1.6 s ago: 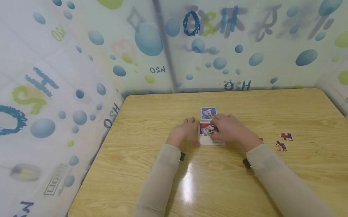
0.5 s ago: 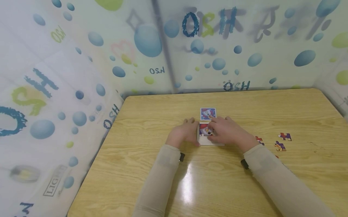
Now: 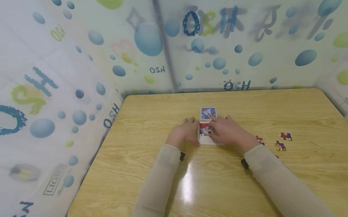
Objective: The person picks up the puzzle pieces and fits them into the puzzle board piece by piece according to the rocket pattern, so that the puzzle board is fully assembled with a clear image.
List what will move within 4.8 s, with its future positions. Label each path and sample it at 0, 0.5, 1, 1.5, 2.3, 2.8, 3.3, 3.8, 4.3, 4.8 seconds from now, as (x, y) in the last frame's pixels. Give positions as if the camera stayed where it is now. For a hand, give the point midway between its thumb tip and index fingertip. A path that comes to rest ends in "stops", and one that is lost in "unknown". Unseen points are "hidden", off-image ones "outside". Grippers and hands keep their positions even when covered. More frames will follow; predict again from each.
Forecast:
right hand: (207, 133) (207, 133) (210, 129) (239, 122) (284, 136) (285, 137) (285, 139) (286, 140) (285, 139) (286, 136)

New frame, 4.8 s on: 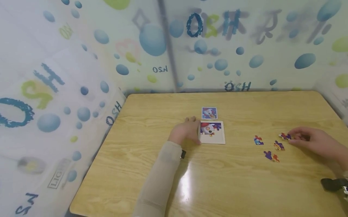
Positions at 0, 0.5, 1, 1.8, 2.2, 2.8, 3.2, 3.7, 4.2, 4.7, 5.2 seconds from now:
red and purple puzzle piece: (285, 136) (271, 124) (221, 126) (219, 129) stops
right hand: (285, 137) (271, 125) (221, 127) (216, 132) (217, 131) (216, 132) (217, 132) (217, 132) (217, 132) (242, 125) (255, 140)

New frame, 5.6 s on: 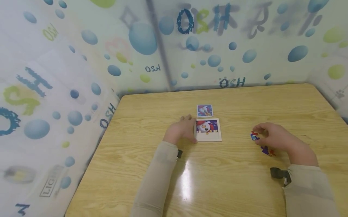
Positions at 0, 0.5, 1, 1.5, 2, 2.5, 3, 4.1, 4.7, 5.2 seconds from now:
blue and red puzzle piece: (255, 136) (254, 135) (254, 135) (248, 130) (236, 127) (220, 125) (205, 131) (199, 135) stops
right hand: (252, 136) (251, 136) (249, 135) (243, 131) (231, 128) (216, 126) (201, 132) (195, 134) (197, 134) (198, 133)

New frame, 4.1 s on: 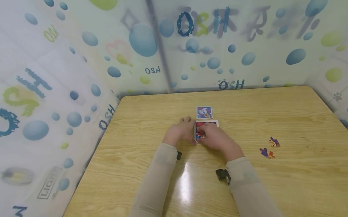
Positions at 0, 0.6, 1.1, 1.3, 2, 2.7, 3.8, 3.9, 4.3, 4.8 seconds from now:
purple and orange puzzle piece: (267, 153) (267, 153) (267, 153) (267, 153) (267, 153) (267, 153) (252, 147) stops
right hand: (195, 136) (196, 136) (197, 135) (199, 132) (230, 127) (268, 134) (250, 148) stops

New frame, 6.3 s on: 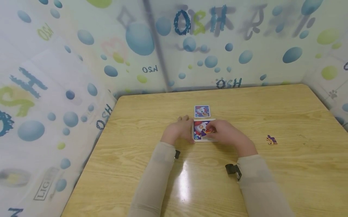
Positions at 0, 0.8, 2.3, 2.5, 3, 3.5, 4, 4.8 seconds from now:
right hand: (204, 133) (203, 137) (203, 136) (203, 136) (211, 129) (236, 124) (267, 134) (270, 140)

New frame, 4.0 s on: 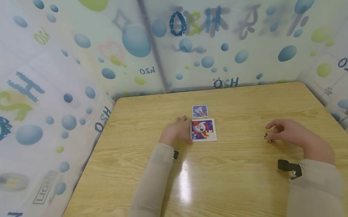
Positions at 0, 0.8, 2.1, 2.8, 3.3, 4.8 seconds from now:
yellow and purple puzzle piece: (269, 138) (269, 138) (249, 125) (222, 126) (211, 133) (209, 136)
right hand: (264, 133) (267, 139) (247, 127) (221, 128) (210, 134) (208, 136)

